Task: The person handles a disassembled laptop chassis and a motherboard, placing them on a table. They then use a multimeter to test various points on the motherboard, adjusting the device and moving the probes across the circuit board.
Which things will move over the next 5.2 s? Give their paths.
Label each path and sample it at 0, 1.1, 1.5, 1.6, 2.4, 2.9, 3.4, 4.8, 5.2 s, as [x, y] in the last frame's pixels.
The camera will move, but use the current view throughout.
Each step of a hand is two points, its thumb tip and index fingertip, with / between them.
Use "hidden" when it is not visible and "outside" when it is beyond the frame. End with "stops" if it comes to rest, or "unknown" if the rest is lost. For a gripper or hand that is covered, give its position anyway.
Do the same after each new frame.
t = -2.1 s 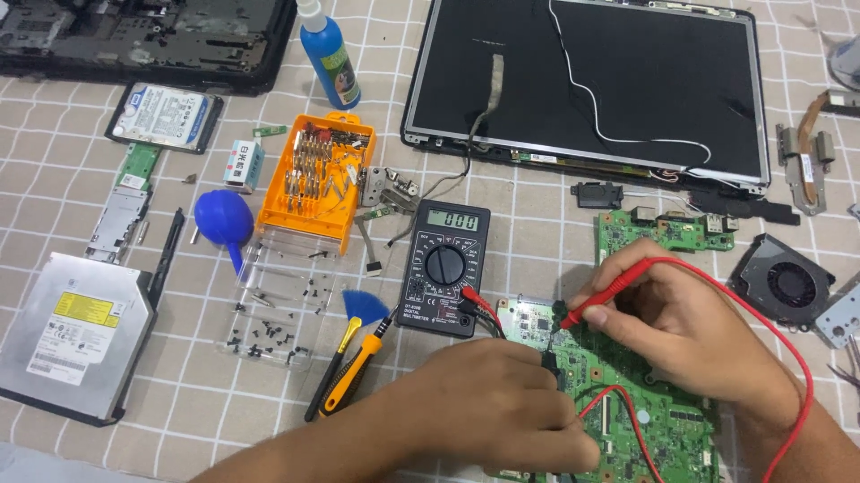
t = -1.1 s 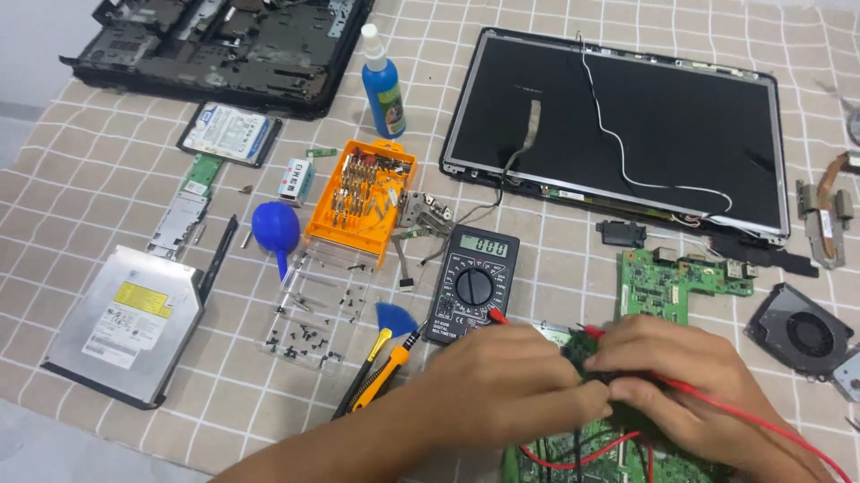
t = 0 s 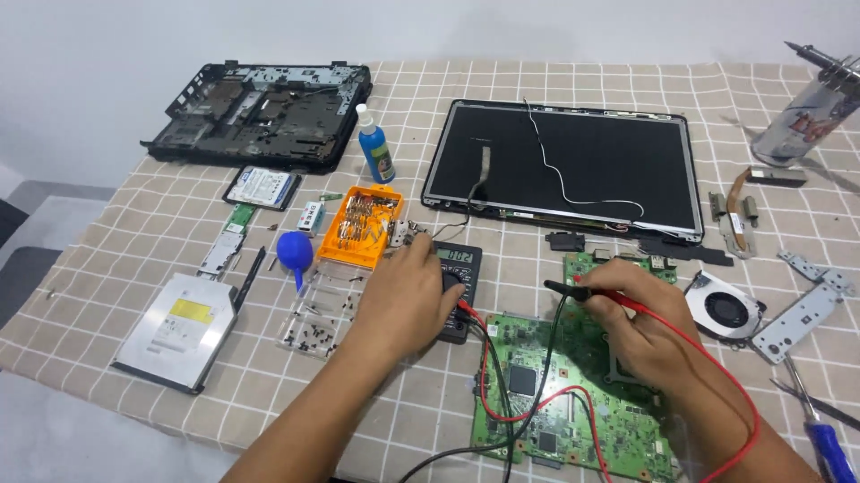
red multimeter probe: [602, 293] [611, 297] [616, 295] [616, 296] [581, 333] [589, 289] [567, 310] stops
black multimeter probe: [571, 290] [570, 286] [572, 282] [572, 283] [522, 358] [495, 370] [497, 368] [506, 361] [505, 364]
left hand: [467, 288]/[437, 275] [456, 287]/[449, 279] [430, 304]/[457, 272] [435, 307]/[459, 273] [518, 375]/[523, 327] [497, 379]/[489, 364] [501, 376]/[496, 372] [507, 375]/[498, 376] [505, 378]/[498, 382]
right hand: [593, 297]/[579, 291] [589, 295]/[576, 291] [591, 293]/[581, 289] [590, 292]/[581, 287] [544, 358]/[536, 346] [597, 276]/[602, 273] [564, 297]/[567, 296] [555, 310]/[555, 308] [554, 306]/[557, 306]

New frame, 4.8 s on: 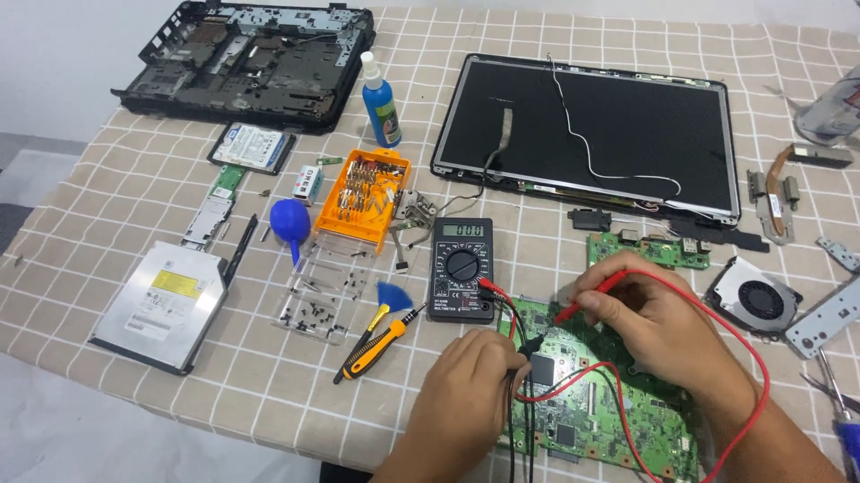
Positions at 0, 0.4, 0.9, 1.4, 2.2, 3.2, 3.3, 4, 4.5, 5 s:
red multimeter probe: [587, 297] [587, 296] [589, 295] [615, 301] [600, 307] [602, 306] [602, 306] [599, 311] [616, 299] [567, 346]
black multimeter probe: [525, 352] [525, 354] [527, 354] [530, 370] [533, 363] [531, 367] [531, 366] [533, 367] [520, 351] [516, 380]
left hand: [527, 367]/[516, 367] [524, 369]/[516, 374] [526, 372]/[518, 376] [528, 380]/[520, 382] [526, 379]/[523, 378] [526, 380]/[522, 377] [527, 382]/[523, 379] [528, 386]/[523, 378] [517, 372]/[510, 364] [525, 401]/[523, 388]
right hand: [580, 296]/[580, 294] [579, 291]/[582, 291] [582, 290]/[581, 289] [608, 287]/[613, 287] [589, 298]/[601, 301] [587, 306]/[602, 304] [586, 308]/[602, 305] [585, 312]/[602, 312] [607, 292]/[599, 307] [558, 351]/[542, 348]

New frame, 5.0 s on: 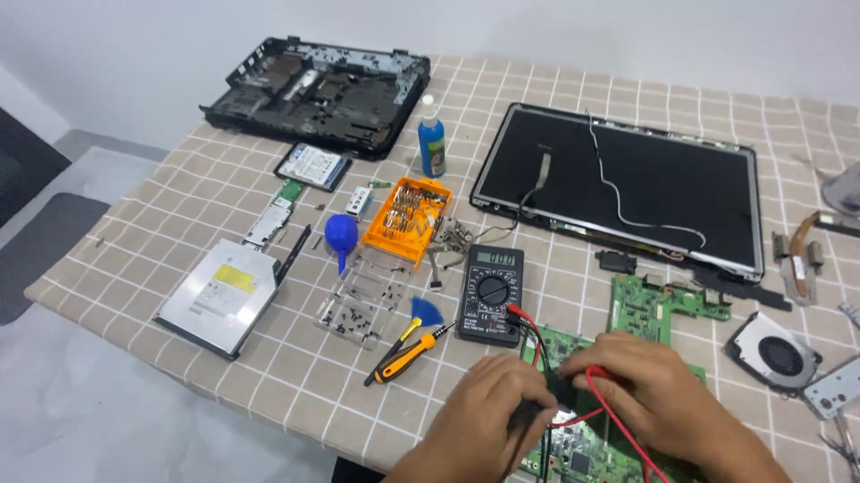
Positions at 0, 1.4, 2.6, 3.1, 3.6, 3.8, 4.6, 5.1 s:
red multimeter probe: [591, 372] [705, 312] [700, 315] [701, 310] [692, 306] [689, 305] [701, 305] [704, 313]
black multimeter probe: [544, 393] [686, 337] [687, 344] [684, 343] [677, 341] [676, 341] [692, 348] [700, 348]
left hand: [552, 413]/[551, 401] [496, 310]/[508, 273] [488, 299]/[503, 289] [481, 292]/[517, 306] [504, 301]/[494, 280] [502, 293]/[501, 277] [511, 297]/[486, 310] [492, 308]/[475, 311]
right hand: [583, 375]/[567, 373] [685, 305]/[676, 311] [680, 305]/[671, 317] [681, 310]/[675, 316] [675, 305]/[664, 314] [671, 304]/[658, 314] [682, 307]/[671, 316] [690, 306]/[677, 319]

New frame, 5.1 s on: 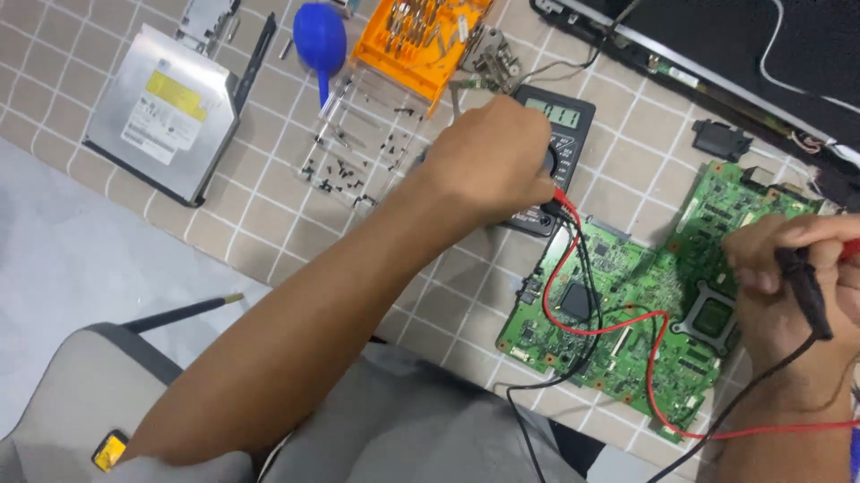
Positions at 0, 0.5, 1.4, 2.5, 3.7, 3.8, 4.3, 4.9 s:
red multimeter probe: [844, 251] outside outside outside [565, 179] [567, 176] [567, 172] outside
black multimeter probe: [805, 291] [816, 277] outside [609, 481] [471, 300] [476, 300] [478, 297] [436, 363]
left hand: [534, 181]/[513, 187] [519, 168]/[526, 163] [513, 198]/[525, 177] outside/[556, 466] [491, 309]/[494, 298] [492, 308]/[493, 294] [489, 312]/[494, 293] [445, 386]/[476, 348]
right hand: [829, 238]/[792, 245] [845, 227]/[817, 234] outside [635, 482]/[666, 440] [549, 190]/[531, 163] [554, 185]/[535, 162] [552, 178]/[535, 162] outside/[776, 465]

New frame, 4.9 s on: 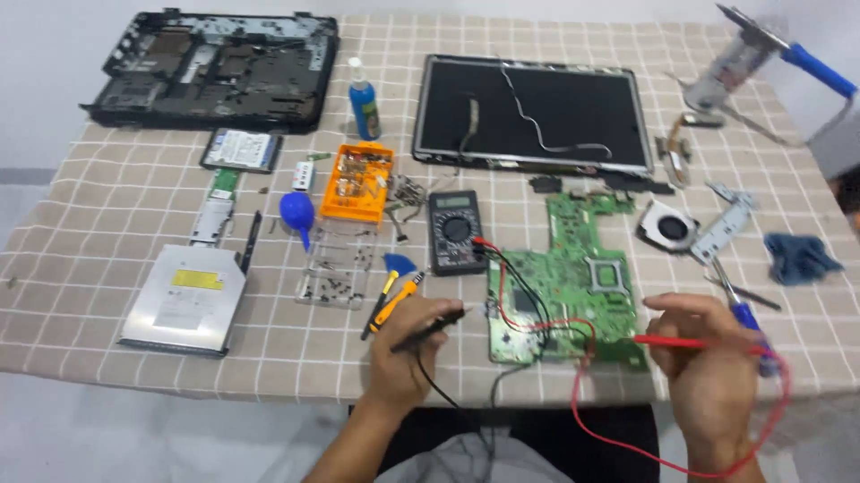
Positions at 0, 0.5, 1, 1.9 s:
red multimeter probe: [676, 342] [604, 402] [658, 413] [639, 253]
black multimeter probe: [430, 329] [450, 343] [546, 353] [575, 270]
left hand: [441, 334]/[450, 313] [463, 347]/[459, 334] [560, 369]/[554, 350] [579, 282]/[571, 284]
right hand: [741, 329]/[644, 307] [559, 404]/[570, 383] [671, 436]/[629, 378] [627, 257]/[648, 246]

